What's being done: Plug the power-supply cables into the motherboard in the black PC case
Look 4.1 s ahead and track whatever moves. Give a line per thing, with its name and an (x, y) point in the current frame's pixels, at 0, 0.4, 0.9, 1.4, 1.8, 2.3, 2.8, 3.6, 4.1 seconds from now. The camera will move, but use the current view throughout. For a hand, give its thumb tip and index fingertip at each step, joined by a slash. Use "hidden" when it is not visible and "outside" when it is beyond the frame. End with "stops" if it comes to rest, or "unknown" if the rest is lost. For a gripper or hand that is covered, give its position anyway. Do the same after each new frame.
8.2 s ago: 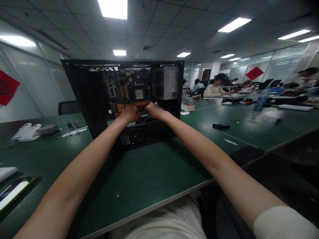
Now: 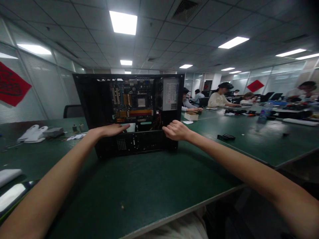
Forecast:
multicolored power-supply cable bundle: (157, 123) (157, 123) (157, 123) (151, 125) (147, 125) (154, 120) (153, 127) (148, 123) (148, 123)
left hand: (130, 125)/(127, 133) (136, 139)/(131, 140) (129, 137)/(128, 136) (128, 136)/(127, 135) (127, 130)/(128, 129) (133, 121)/(137, 109) (137, 130)/(137, 131) (141, 116)/(140, 113) (139, 115)/(141, 110)

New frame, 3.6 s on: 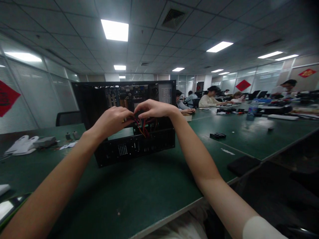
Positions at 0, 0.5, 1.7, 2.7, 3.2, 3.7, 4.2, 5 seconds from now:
left hand: (135, 120)/(134, 118) (133, 119)/(134, 114) (137, 126)/(138, 126) stops
right hand: (139, 119)/(133, 117) (136, 117)/(133, 113) (148, 126)/(145, 125) (147, 128)/(146, 127) (147, 128)/(146, 126) (147, 126)/(145, 125) (141, 125)/(138, 122) (140, 124)/(139, 122)

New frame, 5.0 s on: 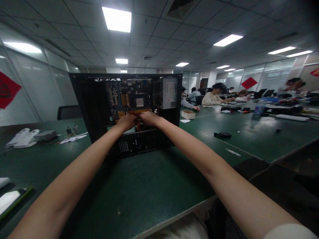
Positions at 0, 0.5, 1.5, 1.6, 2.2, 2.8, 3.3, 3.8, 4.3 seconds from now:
multicolored power-supply cable bundle: (139, 124) (139, 125) (140, 125) (140, 125) (140, 125) (140, 124) (144, 125) (153, 125) (153, 125)
left hand: (136, 121)/(137, 121) (137, 120)/(138, 122) (137, 121)/(138, 123) (136, 121)/(138, 123) (136, 121)/(138, 124) (137, 121)/(138, 123) (137, 120)/(140, 120) (142, 120)/(137, 127) (139, 125)/(135, 130)
right hand: (142, 120)/(140, 118) (143, 120)/(141, 118) (147, 119)/(146, 120) (147, 119)/(146, 121) (147, 119)/(146, 121) (147, 119)/(146, 119) (147, 118)/(149, 120) (167, 128)/(171, 128) (165, 129)/(169, 129)

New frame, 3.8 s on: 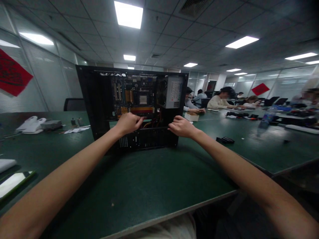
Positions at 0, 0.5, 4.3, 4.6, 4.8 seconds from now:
black PC case: (136, 108) (136, 108) (115, 115) (124, 110) (132, 109)
right hand: (168, 128)/(172, 128) (166, 129)/(170, 129) (84, 159)/(87, 152) (125, 154)/(131, 141) (157, 141)/(153, 132)

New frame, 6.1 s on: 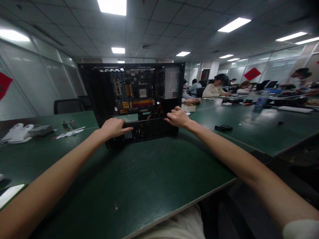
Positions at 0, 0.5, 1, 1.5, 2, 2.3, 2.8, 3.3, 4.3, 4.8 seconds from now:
multicolored power-supply cable bundle: (155, 114) (155, 114) (145, 115) (146, 113) (145, 112) (143, 113) (141, 112) (139, 112) (137, 113) (141, 114)
left hand: (133, 129)/(122, 128) (130, 133)/(128, 127) (140, 110)/(140, 105) (145, 117)/(143, 114) (142, 107)/(142, 108) (144, 110)/(143, 111) (140, 110)/(140, 112) (141, 107)/(140, 107) (138, 106)/(139, 105) (141, 107)/(140, 106)
right hand: (165, 118)/(168, 118) (154, 116)/(157, 114) (142, 121)/(139, 122) (143, 105)/(140, 104) (143, 103)/(139, 103) (141, 104)/(139, 103) (141, 104)/(137, 102) (141, 105)/(136, 101) stops

